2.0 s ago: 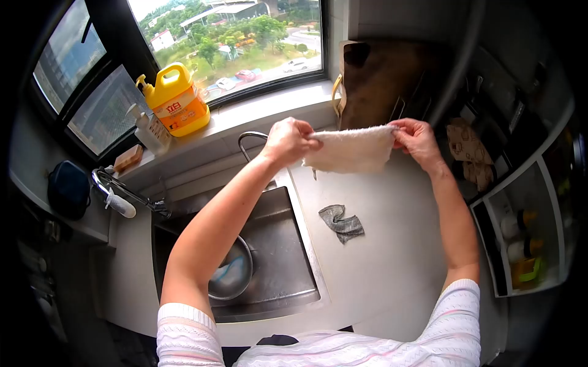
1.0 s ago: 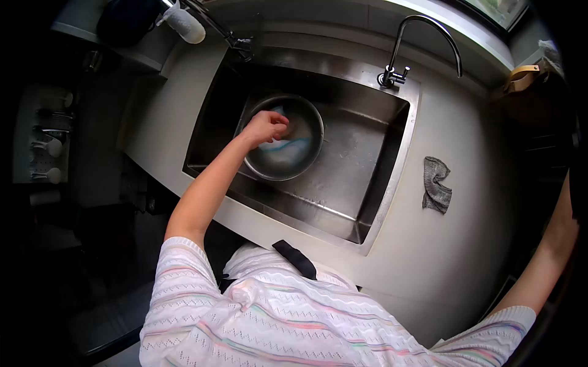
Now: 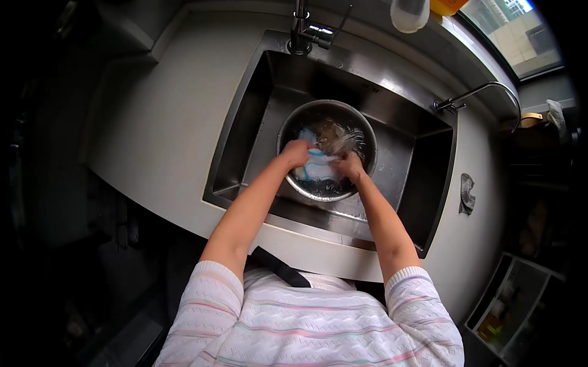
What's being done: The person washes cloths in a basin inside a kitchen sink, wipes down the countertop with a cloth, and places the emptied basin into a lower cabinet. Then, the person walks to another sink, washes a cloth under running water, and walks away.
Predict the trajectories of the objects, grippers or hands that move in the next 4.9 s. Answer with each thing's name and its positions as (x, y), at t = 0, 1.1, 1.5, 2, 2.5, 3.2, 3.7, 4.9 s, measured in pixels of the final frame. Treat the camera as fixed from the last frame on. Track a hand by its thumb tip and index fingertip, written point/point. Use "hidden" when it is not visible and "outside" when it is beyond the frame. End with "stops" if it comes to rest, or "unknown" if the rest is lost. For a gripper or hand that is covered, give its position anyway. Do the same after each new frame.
white cloth with blue trim: (317, 163) (323, 167) (338, 162) (345, 159) (339, 155) (337, 160) (322, 151) (283, 286)
left hand: (305, 155)/(311, 147) (323, 141)/(336, 152) (334, 154)/(352, 155) (358, 169)/(356, 166) (344, 170)/(340, 168) (338, 176)/(338, 166) (317, 140)/(306, 136) (228, 289)/(236, 279)
right hand: (333, 162)/(333, 158) (324, 186)/(323, 179) (355, 142)/(345, 142) (345, 122)/(343, 121) (347, 129)/(346, 121) (335, 126)/(334, 128) (344, 150)/(336, 149) (343, 272)/(331, 258)

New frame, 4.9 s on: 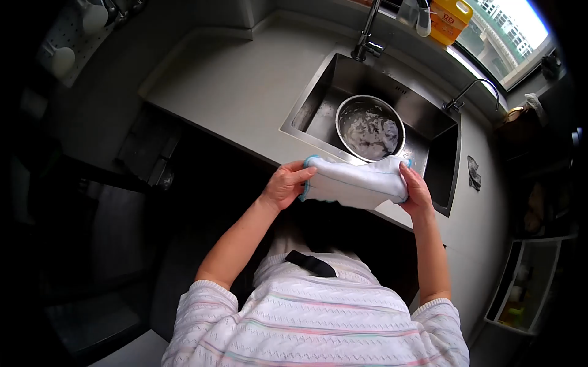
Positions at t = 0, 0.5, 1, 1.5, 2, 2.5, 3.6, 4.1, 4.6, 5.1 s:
white cloth with blue trim: (355, 182) (275, 129) (305, 66) (313, 52) (179, 85) (245, 113) (435, 220) (455, 168) (440, 105) (374, 70)
left hand: (313, 168)/(320, 163) (251, 101)/(241, 88) (321, 66)/(314, 48) (319, 52)/(324, 45) (181, 79)/(178, 72) (252, 111)/(243, 93) (355, 120)/(358, 112) (306, 82)/(303, 68) (310, 81)/(305, 66) (311, 80)/(306, 65)
right hand: (403, 163)/(391, 162) (350, 138)/(349, 139) (394, 181)/(397, 177) (395, 179)/(395, 179) (395, 176)/(395, 178) (395, 180)/(396, 178) (431, 224)/(445, 214) (452, 162)/(461, 149) (446, 105)/(451, 97) (372, 68)/(370, 56)

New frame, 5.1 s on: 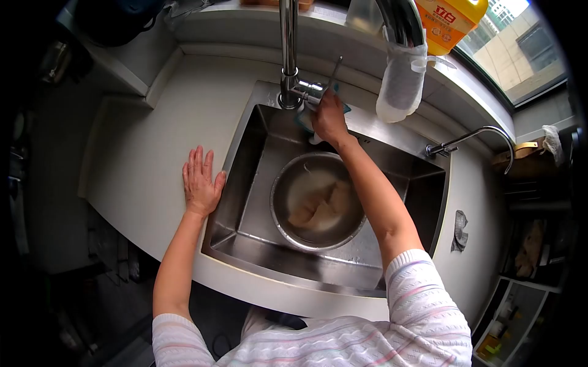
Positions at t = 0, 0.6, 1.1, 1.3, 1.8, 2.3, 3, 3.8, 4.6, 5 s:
white cloth with blue trim: (317, 117) (257, 126) (267, 115) (310, 124) (327, 122) (408, 147) (241, 101) (272, 246) (379, 245) (340, 188)
brown cloth: (320, 207) (320, 207) (320, 207) (320, 207) (320, 207) (320, 207) (320, 207) (320, 207) (318, 214) (310, 217)
left hand: (221, 173)/(209, 151) (221, 174)/(208, 151) (219, 174)/(207, 152) (218, 174)/(206, 151) (220, 176)/(210, 152) (220, 174)/(210, 152) (213, 170)/(199, 150) (228, 184)/(226, 170) (328, 211)/(332, 209) (319, 213)/(317, 207)
right hand: (314, 115)/(310, 95) (259, 102)/(257, 89) (271, 123)/(265, 109) (319, 136)/(307, 123) (312, 95)/(304, 79) (417, 132)/(417, 117) (236, 99)/(235, 83) (273, 244)/(272, 227) (400, 223)/(400, 211) (315, 218)/(319, 204)

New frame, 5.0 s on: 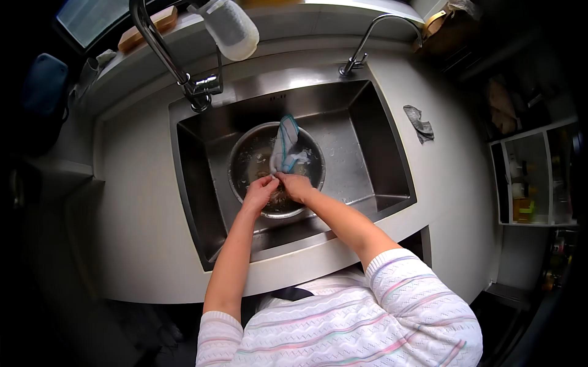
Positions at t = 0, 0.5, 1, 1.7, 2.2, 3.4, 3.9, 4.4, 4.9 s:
white cloth with blue trim: (287, 149) (277, 160) (266, 174) (263, 190) (269, 151) hidden hidden (222, 214) (226, 226)
brown cloth: (277, 188) (262, 183) (273, 186) (277, 173) (275, 171) (281, 188) (279, 180) (225, 225) (228, 238)
left hand: (277, 178)/(275, 176) (250, 167)/(258, 162) (260, 177)/(272, 184) (257, 176)/(268, 164) (280, 178)/(282, 171) (282, 183)/(284, 182) (283, 191)/(275, 183) (226, 242)/(209, 224) (227, 252)/(209, 236)
right hand: (281, 187)/(278, 173) (269, 172)/(264, 165) (280, 175)/(275, 173) (282, 153)/(264, 159) (258, 150)/(261, 154) (252, 151)/(264, 163) (266, 158)/(269, 167) (314, 180)/(317, 175) (304, 167)/(304, 165)

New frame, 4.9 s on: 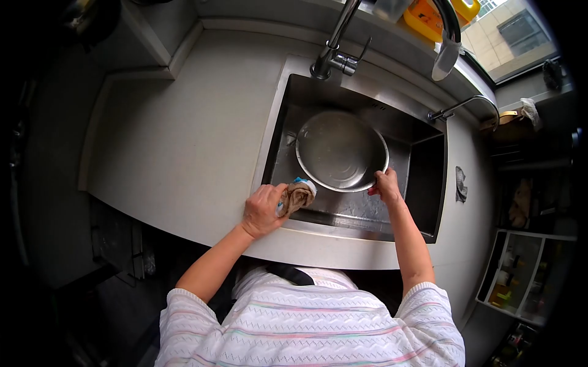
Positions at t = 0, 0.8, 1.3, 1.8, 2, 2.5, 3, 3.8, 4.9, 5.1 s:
white cloth with blue trim: (305, 185) (304, 183) (304, 183) (303, 183) (303, 183) (304, 182) (305, 184) (305, 183) (324, 197) (370, 281)
brown cloth: (296, 197) (296, 196) (297, 196) (297, 195) (297, 196) (296, 196) (296, 198) (297, 198) (316, 212) (353, 289)
round steel basin: (342, 151) (355, 148) (408, 181) (406, 176) (360, 161) (344, 153) (395, 167) (413, 152) (342, 305) (334, 307)
left hand: (287, 210)/(286, 186) (288, 208)/(287, 186) (287, 207)/(286, 187) (287, 207)/(286, 186) (288, 207)/(287, 185) (290, 208)/(288, 184) (292, 209)/(288, 185) (293, 211)/(289, 189) (308, 217)/(304, 200) (358, 279)/(358, 275)
right hand: (376, 172)/(374, 170) (392, 155)/(390, 157) (419, 147)/(417, 146) (414, 146)/(409, 134) (399, 151)/(396, 140) (385, 165)/(385, 158) (440, 180)/(447, 168) (431, 198)/(436, 192) (342, 341)/(338, 339) (330, 336)/(327, 335)

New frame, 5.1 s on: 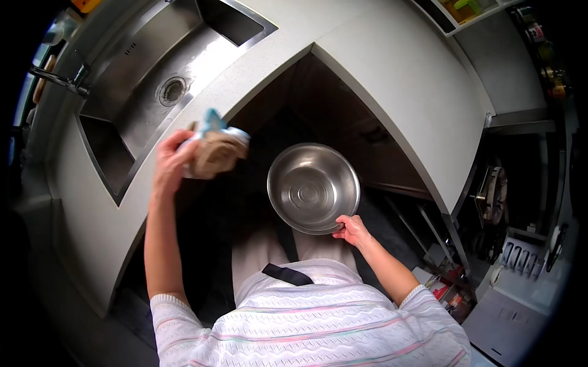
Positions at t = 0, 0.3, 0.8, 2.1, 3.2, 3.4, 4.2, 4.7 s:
white cloth with blue trim: (221, 128) hidden hidden (264, 157) (359, 159) (309, 133) (77, 222) (51, 230)
brown cloth: (215, 154) (340, 173) (341, 178) hidden hidden (296, 165) (87, 212) (48, 195)
round steel basin: (313, 188) (339, 201) (355, 203) (330, 109) hidden hidden hidden hidden
wooden cabinet door: (335, 106) (335, 106) (342, 111) (269, 120) (331, 103) (331, 103) hidden hidden
left hand: (193, 141)/(196, 139) (352, 156)/(351, 135) (359, 161)/(344, 150) (264, 147)/(254, 143) (373, 154)/(363, 138) (311, 115)/(305, 101) (53, 218)/(51, 209) (55, 261)/(51, 256)
right hand: (337, 219)/(334, 221) (360, 224)/(357, 226) (371, 224)/(367, 226) (337, 126)/(332, 126) (358, 169)/(355, 162) (322, 156)/(323, 158) (73, 204)/(78, 202) (33, 185)/(36, 187)

